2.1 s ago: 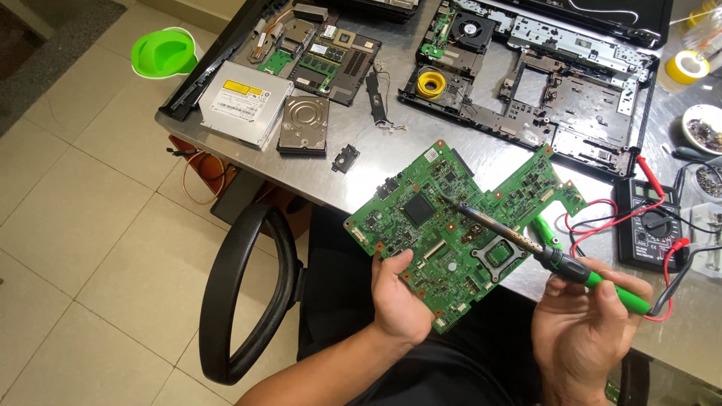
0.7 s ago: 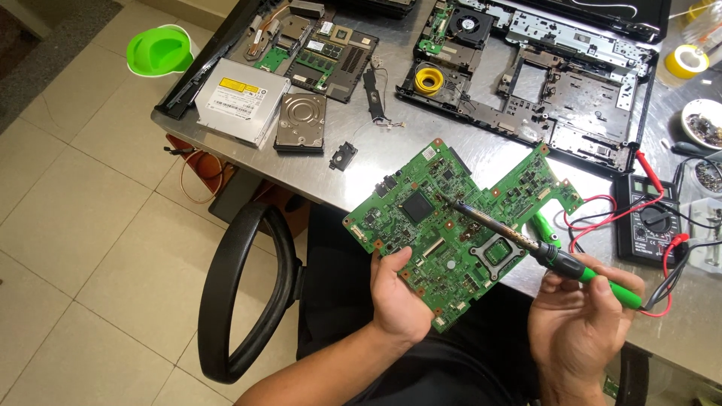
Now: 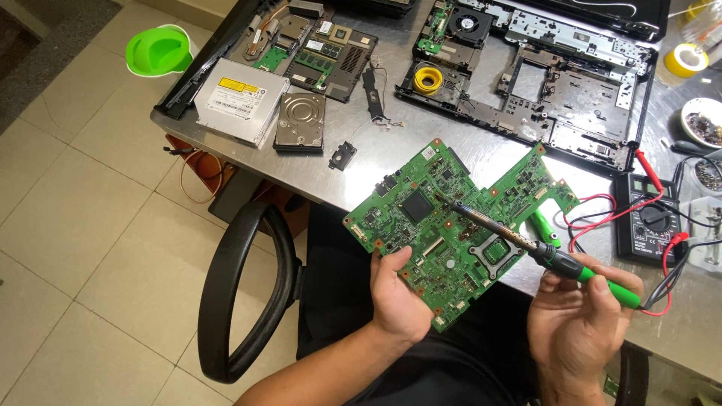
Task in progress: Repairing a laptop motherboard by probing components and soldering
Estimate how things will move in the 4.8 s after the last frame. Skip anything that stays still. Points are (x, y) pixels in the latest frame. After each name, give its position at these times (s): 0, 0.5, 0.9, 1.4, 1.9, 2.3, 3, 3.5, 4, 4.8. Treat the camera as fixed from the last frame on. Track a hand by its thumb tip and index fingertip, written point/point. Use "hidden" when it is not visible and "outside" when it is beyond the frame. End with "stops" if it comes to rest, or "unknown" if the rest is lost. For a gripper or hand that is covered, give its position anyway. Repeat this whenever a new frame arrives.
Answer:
green laptop motherboard: (451, 231) (451, 231) (452, 232) (452, 232) (452, 232) (452, 231) (450, 234) (461, 262) (470, 305) (484, 351)
green-handled soldering iron: (544, 254) (544, 254) (544, 253) (545, 254) (547, 254) (545, 253) (588, 253) (683, 253) (697, 291) (602, 262)
left hand: (403, 252)/(396, 236) (402, 252)/(396, 246) (403, 253)/(397, 244) (404, 253)/(397, 242) (403, 251)/(398, 249) (404, 252)/(397, 246) (396, 248)/(390, 246) (397, 263)/(395, 242) (413, 271)/(423, 255) (437, 307)/(446, 288)
right hand: (597, 280)/(604, 276) (596, 280)/(604, 276) (595, 280)/(606, 276) (596, 280)/(605, 276) (597, 281)/(607, 277) (595, 279)/(605, 277) (641, 279)/(653, 285) outside/(713, 299) outside (650, 211)/(649, 218)

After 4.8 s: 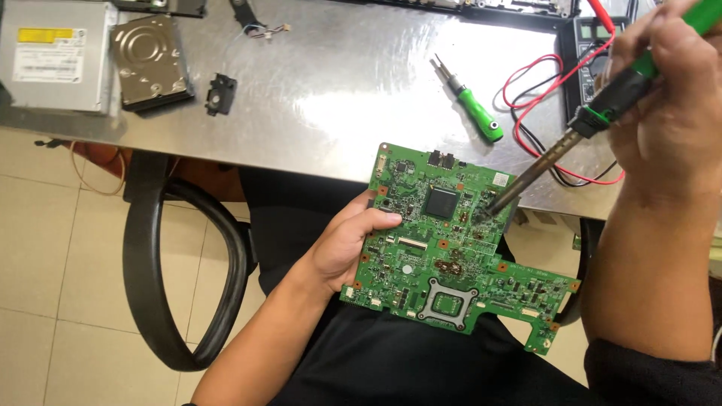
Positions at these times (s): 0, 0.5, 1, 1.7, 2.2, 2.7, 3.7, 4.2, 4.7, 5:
green-handled soldering iron: (589, 121) (565, 103) (553, 104) (544, 107) (549, 106) (557, 96) (558, 100) (548, 108) (559, 98) (556, 99)
right hand: (662, 27)/(660, 38) (616, 10)/(613, 36) (587, 16)/(609, 42) (575, 18)/(578, 32) (585, 9)/(586, 30) outside/(596, 20) outside/(598, 25) (582, 9)/(584, 34) outside/(597, 18) outside/(608, 18)

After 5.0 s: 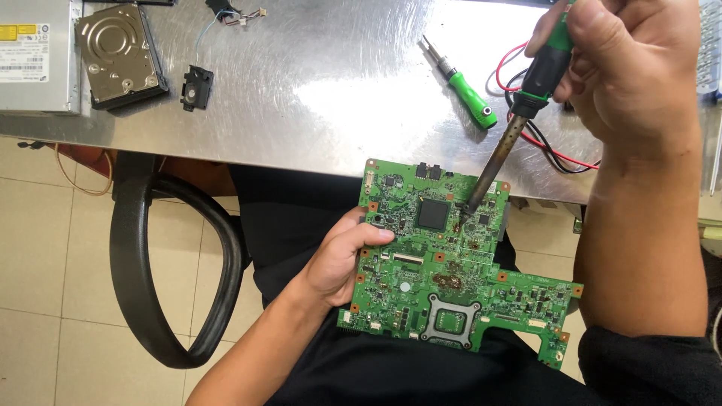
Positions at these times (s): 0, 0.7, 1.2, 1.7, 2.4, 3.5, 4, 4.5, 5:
right hand: (572, 3)/(565, 29) (572, 21)/(584, 22) (576, 16)/(587, 21) (570, 12)/(577, 3) (577, 9)/outside (577, 15)/outside (587, 18)/(599, 19) (580, 12)/(589, 6) (580, 11)/outside

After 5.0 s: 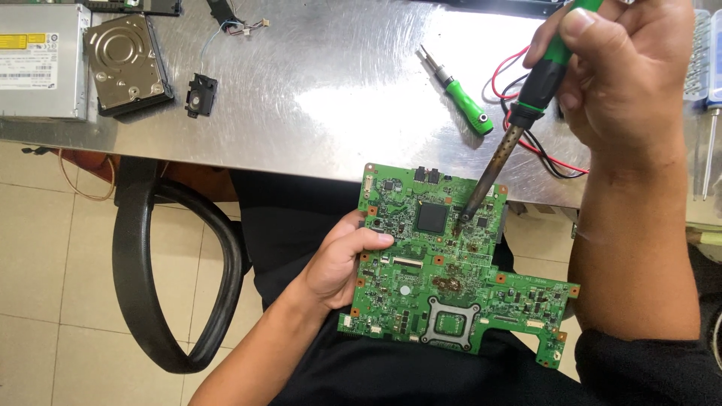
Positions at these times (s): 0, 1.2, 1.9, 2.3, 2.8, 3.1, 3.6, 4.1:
green-handled soldering iron: (525, 115) (515, 112) (516, 117) (520, 111) (516, 115) (515, 112) (515, 114) (606, 69)
left hand: (388, 240)/(403, 216) (388, 242)/(404, 217) (387, 241)/(403, 215) (386, 239)/(402, 215) (387, 240)/(403, 214) (387, 240)/(402, 214) (387, 241)/(402, 215) (376, 229)/(385, 208)
right hand: (569, 19)/(583, 8) (552, 14)/(571, 2) (551, 21)/outside (561, 13)/(578, 3) (553, 15)/outside (552, 12)/outside (554, 13)/outside outside

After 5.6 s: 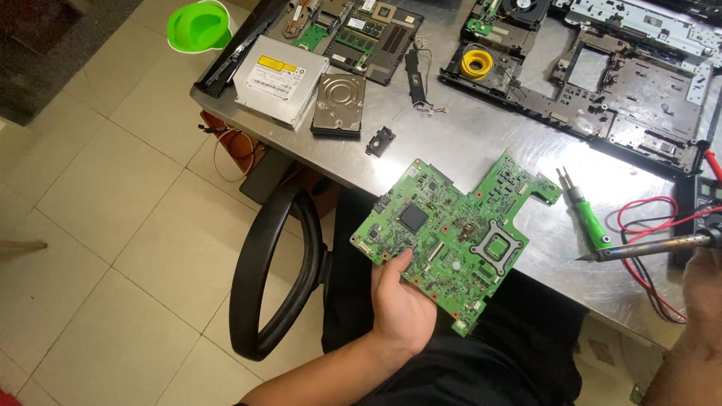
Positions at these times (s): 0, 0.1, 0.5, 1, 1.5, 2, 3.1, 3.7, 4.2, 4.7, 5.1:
green laptop motherboard: (449, 236) (452, 239) (468, 250) (491, 260) (496, 261) (494, 262) (497, 263) stops
green-handled soldering iron: hidden (695, 243) (699, 245) (695, 253) (696, 256) (686, 251) (645, 246) (643, 246) (642, 247) (643, 251) (644, 256)
left hand: (407, 255)/(395, 271) (407, 261)/(398, 274) (360, 285)/(403, 247) (413, 275)/(421, 269) (423, 272)/(435, 256) (422, 279)/(431, 251) (426, 277)/(437, 250) (432, 278)/(445, 254) (429, 277)/(440, 256) (429, 277)/(443, 255) (434, 280)/(447, 263)

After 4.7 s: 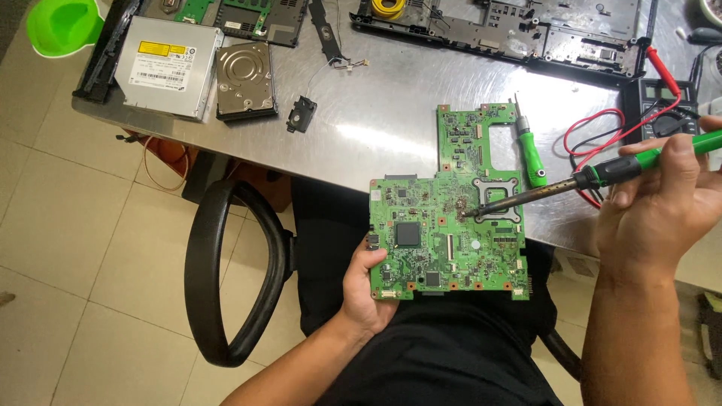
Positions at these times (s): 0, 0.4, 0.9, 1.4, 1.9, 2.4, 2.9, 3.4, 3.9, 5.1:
green laptop motherboard: (447, 223) (450, 225) (451, 226) (452, 227) (453, 226) (456, 229) (454, 231) (455, 237) (461, 242) (457, 228)
green-handled soldering iron: (587, 178) (589, 183) (589, 184) (593, 185) (594, 187) (598, 195) (617, 194) (633, 195) (634, 201) (591, 188)
left hand: (381, 252)/(393, 225) (387, 254)/(400, 232) (390, 249)/(399, 226) (408, 259)/(409, 237) (395, 245)/(408, 227) (396, 250)/(406, 233) (395, 251)/(405, 231) (393, 261)/(402, 237) (396, 266)/(406, 242) (389, 247)/(397, 229)
right hand: (682, 138)/(697, 123) (685, 147)/(703, 128) (683, 148)/(700, 131) (685, 151)/(644, 164) (690, 155)/(654, 166) (702, 162)/(712, 147) outside/(676, 175) outside/(691, 179) outside/(696, 184) (683, 160)/(692, 167)

